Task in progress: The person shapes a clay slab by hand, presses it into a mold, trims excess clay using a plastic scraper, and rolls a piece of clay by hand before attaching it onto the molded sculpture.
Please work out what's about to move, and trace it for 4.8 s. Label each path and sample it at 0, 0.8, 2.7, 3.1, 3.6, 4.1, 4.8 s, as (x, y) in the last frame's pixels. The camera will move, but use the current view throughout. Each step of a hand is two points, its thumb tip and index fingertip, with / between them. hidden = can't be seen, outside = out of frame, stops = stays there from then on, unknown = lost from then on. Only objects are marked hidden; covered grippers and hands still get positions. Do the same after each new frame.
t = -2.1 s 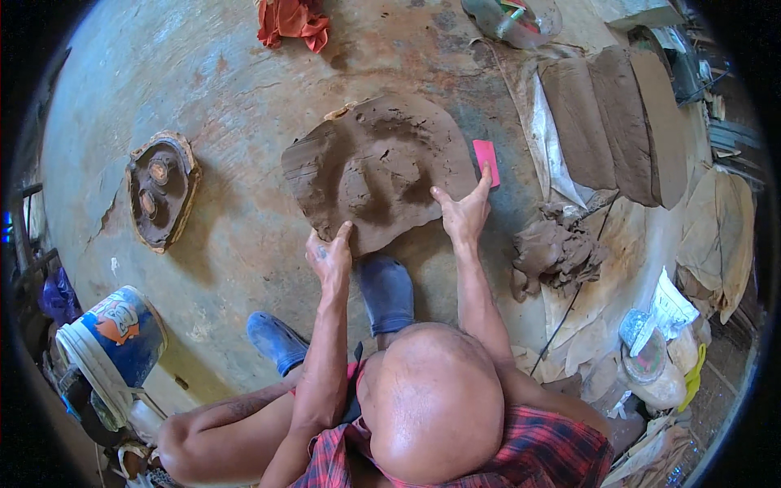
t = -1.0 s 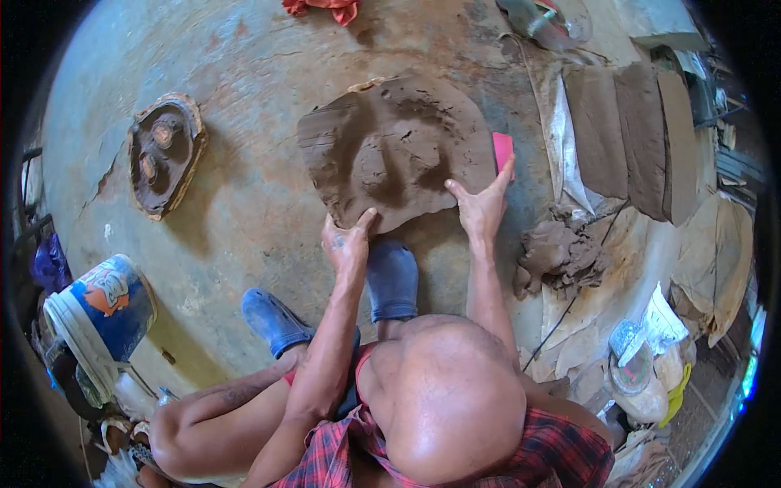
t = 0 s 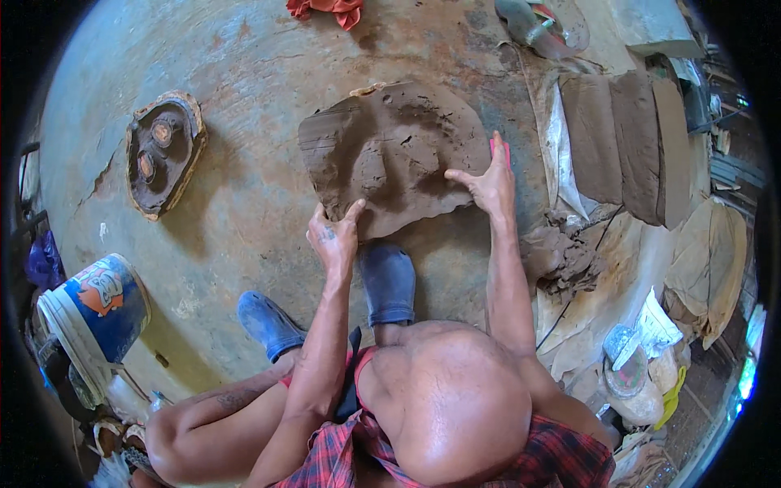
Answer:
left hand: (358, 201)/(342, 199) (354, 184)/(337, 183) (358, 153)/(287, 123) (359, 146)/(286, 117) (365, 144)/(302, 106) (369, 134)/(340, 96) (381, 124)/(351, 101)
right hand: (455, 173)/(502, 134) (456, 161)/(499, 122) (435, 130)/(466, 75) (427, 126)/(436, 75) (419, 121)/(423, 77) (413, 126)/(415, 77) (397, 120)/(412, 85)

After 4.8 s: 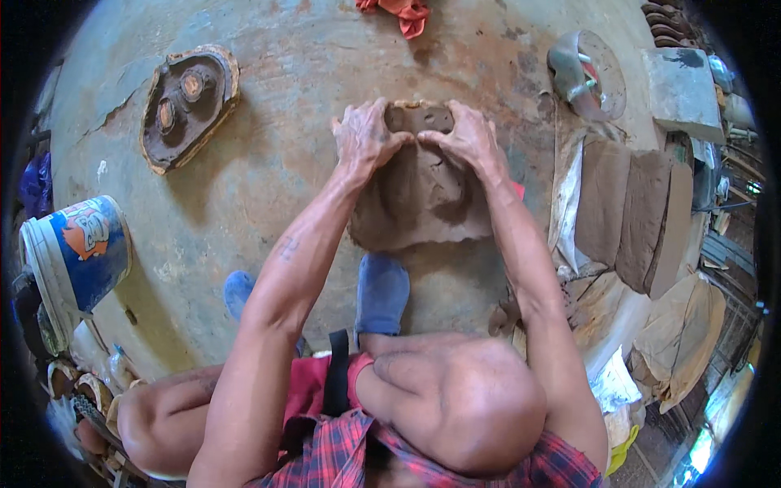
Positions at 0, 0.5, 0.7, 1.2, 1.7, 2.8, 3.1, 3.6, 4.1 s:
left hand: (410, 142)/(386, 112) (392, 140)/(369, 91) (338, 162)/(322, 159) (336, 166)/(337, 190) (342, 141)/(327, 152) (345, 142)/(328, 146) (342, 144)/(325, 149) (340, 144)/(319, 146) (345, 144)/(333, 148)
right hand: (425, 142)/(447, 112) (418, 139)/(415, 102) (421, 142)/(417, 108) (436, 137)/(444, 113) (450, 137)/(470, 127) (449, 129)/(466, 126) (448, 134)/(467, 130) (451, 132)/(462, 130) (437, 140)/(468, 114)

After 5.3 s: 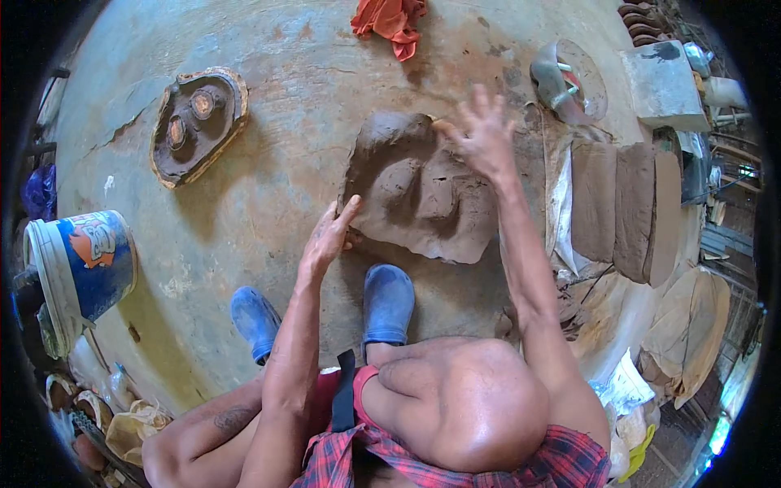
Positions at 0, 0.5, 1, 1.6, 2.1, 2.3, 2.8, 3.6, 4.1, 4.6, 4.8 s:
red plastic scraper: hidden (507, 209) (539, 192) (447, 125) (442, 139) (431, 146) (409, 161) (372, 185) (368, 198) (367, 221) (377, 259)
long tapered clay strip: hidden hidden hidden hidden hidden hidden (401, 130) (370, 136) (345, 142) (343, 140) (340, 137)
left hand: (358, 198)/(344, 203) (361, 189)/(347, 185) (364, 197)/(343, 191) (409, 131)/(410, 111) (410, 132)/(414, 115) (410, 132)/(414, 114) (413, 129)/(418, 113) (400, 110)/(403, 93) (364, 99)/(362, 75) (354, 89)/(354, 70) (343, 89)/(342, 65)
right hand: (439, 132)/(470, 106) (499, 226)/(517, 212) (522, 197)/(529, 209) (442, 129)/(439, 133) (436, 141)/(431, 146) (428, 148)/(423, 153) (410, 160)/(407, 168) (383, 187)/(381, 185) (377, 197)/(379, 198) (375, 217)/(376, 215) (383, 249)/(386, 244)

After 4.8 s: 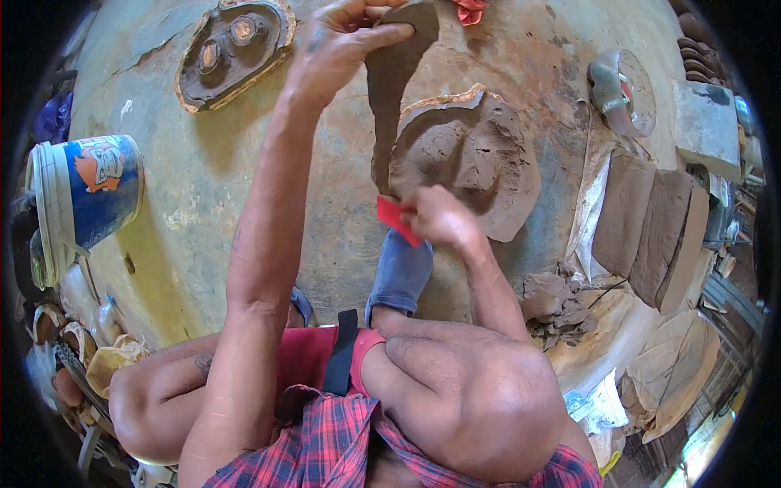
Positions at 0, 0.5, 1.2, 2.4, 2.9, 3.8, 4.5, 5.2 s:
large mold lined with a clay slab: (464, 162) (464, 162) (457, 160) (498, 164) (501, 158) stops
red plastic scraper: (398, 220) (587, 163) (553, 266) (515, 156) (491, 139) (452, 134) (408, 158) (403, 184)
curved clay strip: hidden hidden hidden (492, 117) (474, 116) (457, 104) (454, 94) (575, 138)
left hand: (401, 32)/(403, 9) (685, 157)/(690, 87) (390, 106)/(382, 116) (516, 100)/(518, 94) (508, 111)/(508, 105) (523, 102)/(520, 97) (524, 79)/(523, 76) (672, 225)/(685, 194)
right hand: (404, 212)/(407, 206) (571, 178)/(582, 166) (555, 269)/(551, 276) (523, 155)/(509, 157) (502, 138)/(488, 145) (457, 132)/(450, 140) (415, 156)/(416, 167) (386, 197)/(392, 197)

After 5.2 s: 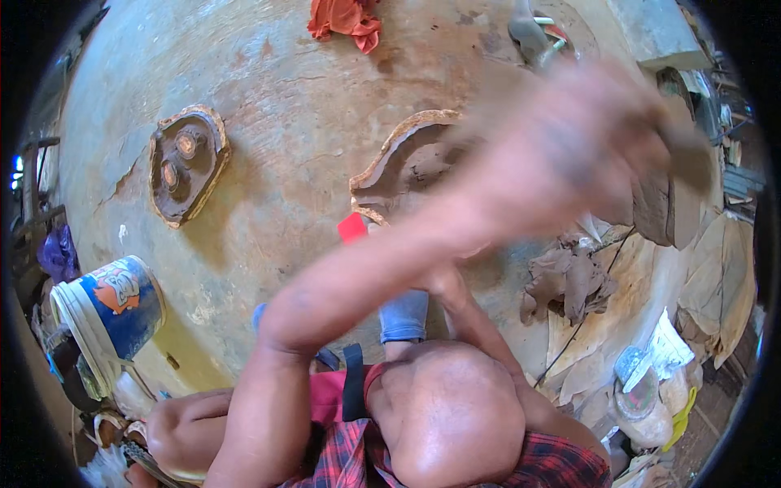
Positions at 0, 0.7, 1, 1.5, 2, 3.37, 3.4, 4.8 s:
large mold lined with a clay slab: (421, 171) (411, 187) (405, 187) (405, 187) (411, 185) (385, 185) stops
red plastic scraper: (353, 228) (422, 128) (408, 131) (385, 147) (374, 177) (429, 100) (429, 102) (475, 166)
curved clay strip: (500, 104) (558, 264) stops
left hand: (613, 158)/(616, 112) (340, 194)/(327, 172) (351, 196)/(339, 169) (353, 197)/(341, 170) (352, 194)/(341, 169) (327, 236)/(334, 242) (331, 238)/(337, 244) (312, 141)/(322, 138)
right hand: (340, 247)/(349, 243) (426, 131)/(426, 125) (414, 135)/(413, 127) (393, 148)/(391, 138) (379, 175)/(377, 166) (433, 94)/(438, 98) (432, 95)/(438, 99) (472, 168)/(464, 168)

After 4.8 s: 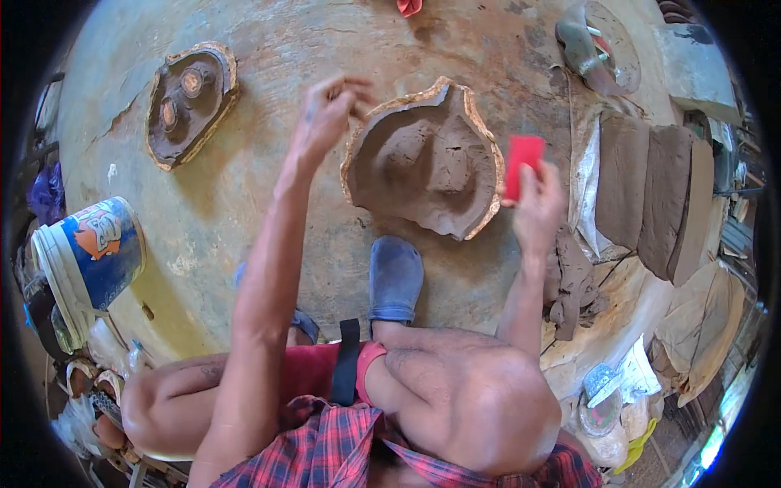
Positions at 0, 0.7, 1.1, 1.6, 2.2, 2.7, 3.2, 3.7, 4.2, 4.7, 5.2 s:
red plastic scraper: (522, 165) (419, 126) (409, 141) (415, 185) (466, 136) (463, 147) (470, 189) (503, 159) (549, 162) (541, 173) (541, 173)
small clay piece: hidden (405, 148) (408, 153) (399, 180) (440, 205) (429, 188) (416, 170) (400, 148) (371, 156) (317, 159) (291, 146)
oval clay lump: hidden hidden hidden hidden (454, 170) (454, 170) (457, 178) (467, 143) (452, 164) (440, 160) (486, 152)
left hand: (361, 94)/(372, 93) (405, 179)/(378, 158) (407, 175)/(382, 145) (395, 189)/(416, 139) (455, 214)/(429, 198) (459, 199)/(432, 184) (462, 198)/(431, 177) (432, 164)/(435, 129) (388, 143)/(394, 125) (298, 117)/(330, 120) (310, 129)/(311, 140)
right hand: (519, 166)/(511, 163) (443, 132)/(437, 121) (436, 146)/(428, 133) (425, 188)/(423, 178) (486, 135)/(483, 125) (482, 146)/(471, 134) (479, 185)/(474, 175) (501, 167)/(499, 158) (548, 156)/(567, 153) (429, 177)/(445, 154) (474, 157)/(497, 132)

